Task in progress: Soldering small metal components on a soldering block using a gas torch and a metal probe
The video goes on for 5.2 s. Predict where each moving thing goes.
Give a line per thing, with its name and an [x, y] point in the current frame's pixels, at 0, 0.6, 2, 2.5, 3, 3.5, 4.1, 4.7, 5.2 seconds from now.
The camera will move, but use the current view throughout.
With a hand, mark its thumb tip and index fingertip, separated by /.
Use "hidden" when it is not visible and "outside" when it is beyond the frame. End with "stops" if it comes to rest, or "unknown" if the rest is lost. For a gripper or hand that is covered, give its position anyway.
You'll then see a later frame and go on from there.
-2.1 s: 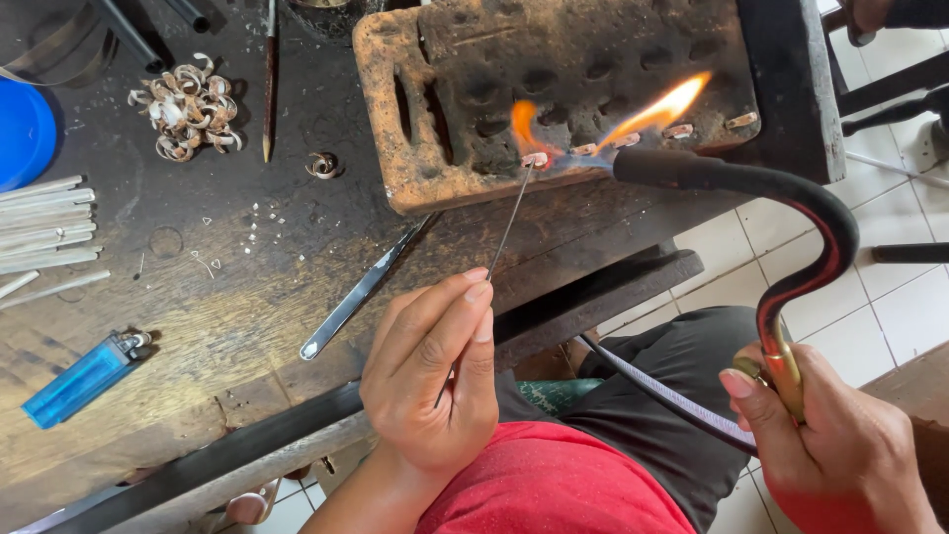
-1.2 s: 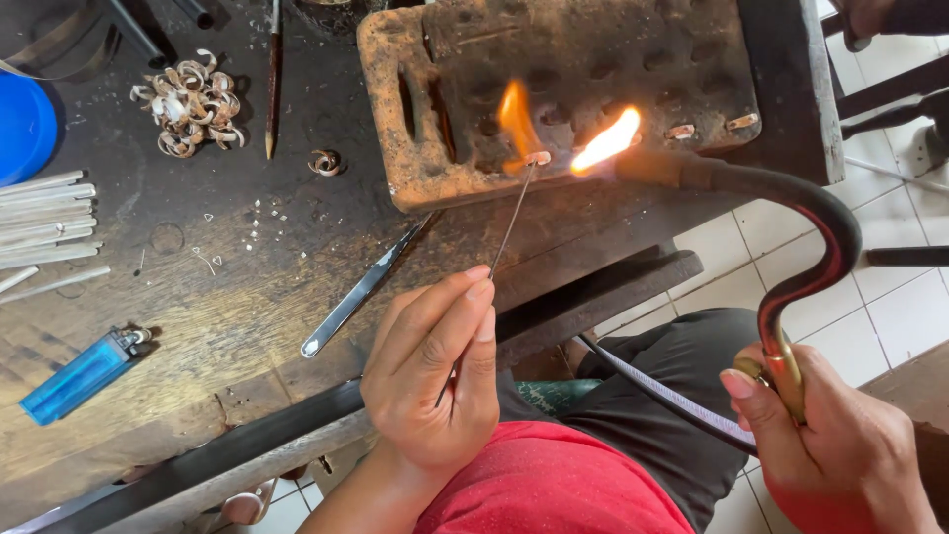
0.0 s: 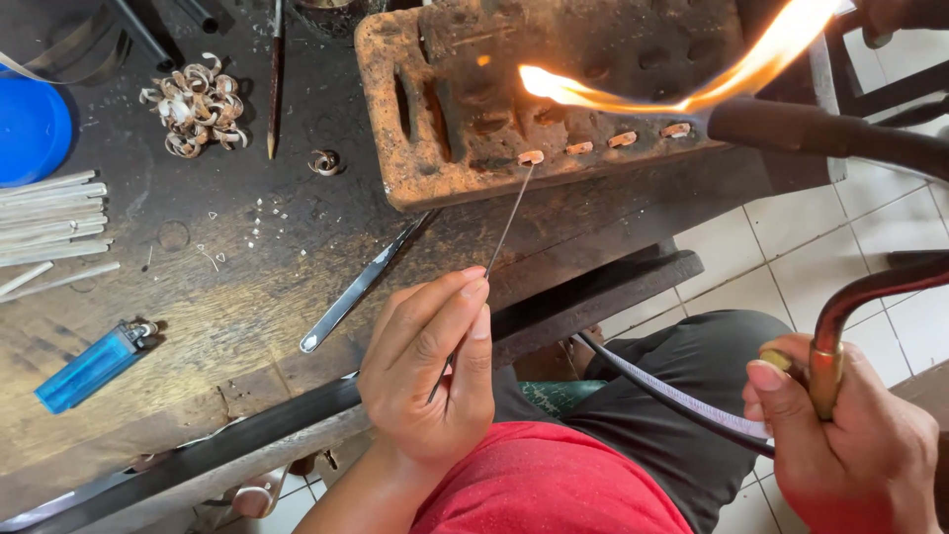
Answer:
gas torch with curved neck: [927, 273] [914, 262] outside [922, 208] [871, 224] [878, 226] [871, 226] [900, 219] [881, 229]
thin metal probe: [506, 230] [490, 224] [520, 226] [539, 221] [547, 217] stops
small open metal ring: [531, 156] [517, 153] [482, 45] stops
left hand: [480, 311]/[481, 290] [466, 304]/[467, 280] [482, 308]/[491, 279] [509, 303]/[512, 283] [518, 305]/[519, 281] [520, 301]/[522, 281] stops
right hand: [772, 364]/[766, 371] [768, 358]/[765, 362] [841, 364]/[841, 390] [818, 361]/[811, 376] [780, 369]/[781, 366] [776, 367]/[778, 367] [778, 378]/[775, 378] [785, 377]/[784, 377] [775, 382]/[776, 376]

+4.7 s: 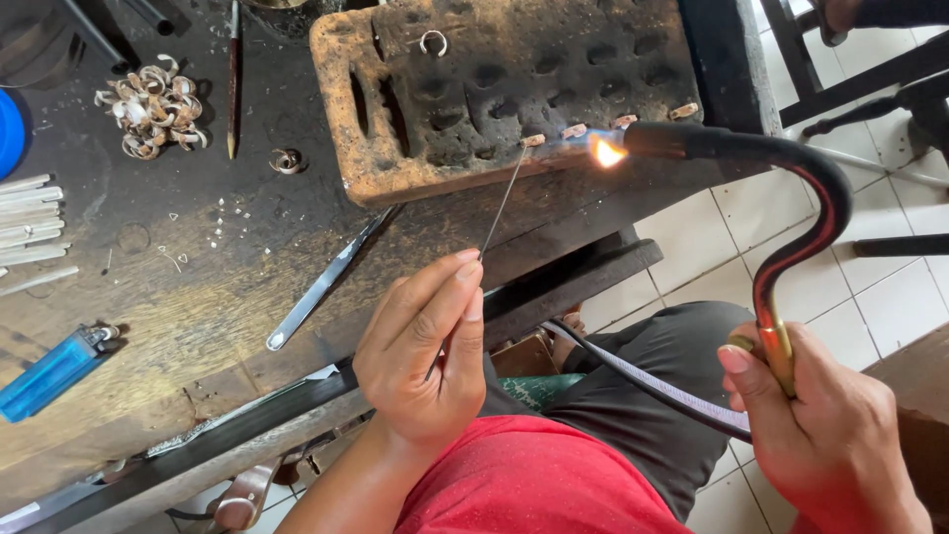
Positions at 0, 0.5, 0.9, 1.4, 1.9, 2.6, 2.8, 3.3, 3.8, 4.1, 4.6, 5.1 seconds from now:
gas torch with curved neck: [836, 202] [820, 212] [826, 211] [822, 213] [822, 213] [836, 206] [836, 208] [830, 212] [823, 220] [838, 214] [822, 219] [825, 218]

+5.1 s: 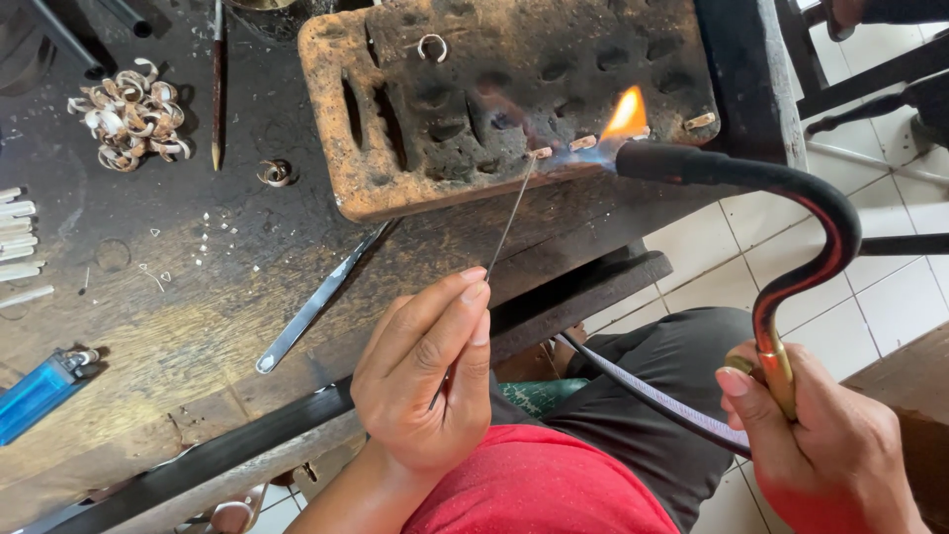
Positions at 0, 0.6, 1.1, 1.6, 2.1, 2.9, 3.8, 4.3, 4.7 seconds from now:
gas torch with curved neck: [845, 233] [845, 234] [867, 234] [855, 230] [855, 230] [915, 217] [870, 219] [853, 226] [868, 234]
right hand: [736, 377]/[740, 371] [737, 379]/[740, 375] [742, 379]/[746, 381] [737, 376]/[740, 376] [738, 376]/[741, 375] [788, 367]/[780, 385] [766, 375]/[772, 390] [756, 377]/[757, 371] [764, 380]/[766, 374]

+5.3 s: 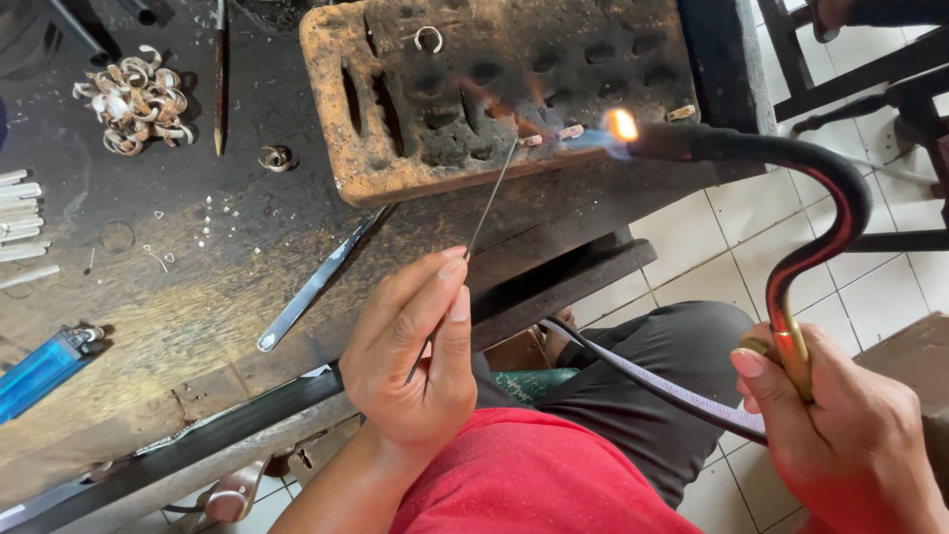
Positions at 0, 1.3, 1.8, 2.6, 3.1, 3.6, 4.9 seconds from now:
gas torch with curved neck: [854, 203] [822, 222] [817, 221] [836, 213] [824, 219] [798, 223] [813, 218]
left hand: [458, 296]/[462, 270] [472, 291]/[473, 268] [475, 293]/[475, 269] [473, 293]/[473, 270] [474, 291]/[475, 267] stops
right hand: [752, 361]/[754, 363] [744, 358]/[744, 362] [738, 360]/[738, 360] [741, 357]/[739, 358] [734, 356]/[734, 354] [725, 360]/[731, 366] [721, 355]/[724, 356]

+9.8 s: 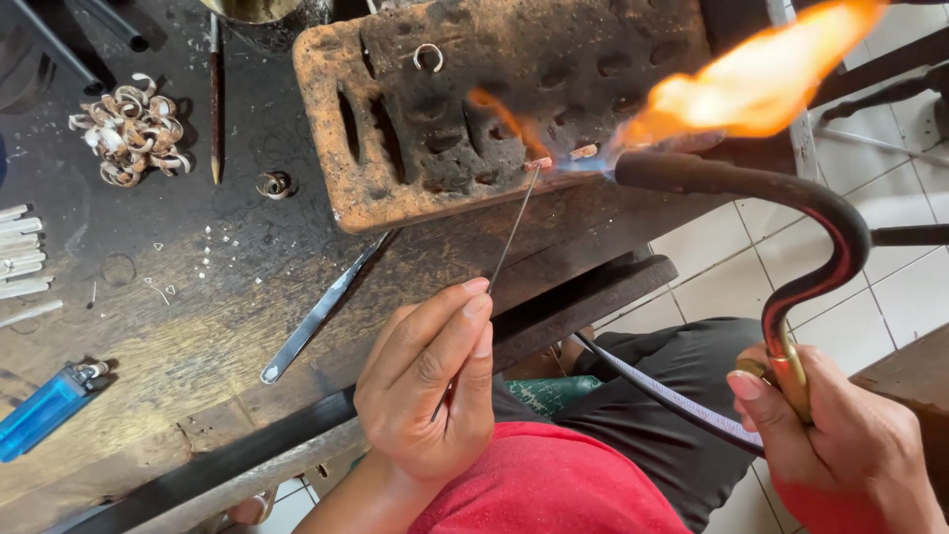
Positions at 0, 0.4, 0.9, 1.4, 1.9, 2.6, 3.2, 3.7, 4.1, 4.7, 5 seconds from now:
gas torch with curved neck: [853, 239] [853, 238] [860, 234] [936, 234] [947, 275] [898, 187] [917, 194] [933, 212] [928, 208] [929, 211] outside
thin metal probe: [509, 237] [510, 237] [510, 236] [508, 236] [509, 240] [550, 243] [552, 235] stops
left hand: [481, 327]/[486, 306] [483, 327]/[488, 306] [483, 325]/[488, 303] [483, 327]/[485, 307] [482, 333]/[483, 309] [519, 327]/[525, 303] [525, 321]/[532, 297] stops
right hand: [748, 380]/[755, 390] [749, 378]/[750, 382] [749, 378]/[751, 393] [769, 375]/[768, 401] [792, 364]/[777, 380] [802, 364]/[801, 364] [834, 361]/[830, 379] [828, 371]/[823, 388] [823, 370]/[821, 395] [824, 370]/[820, 387] [829, 369]/[823, 384]

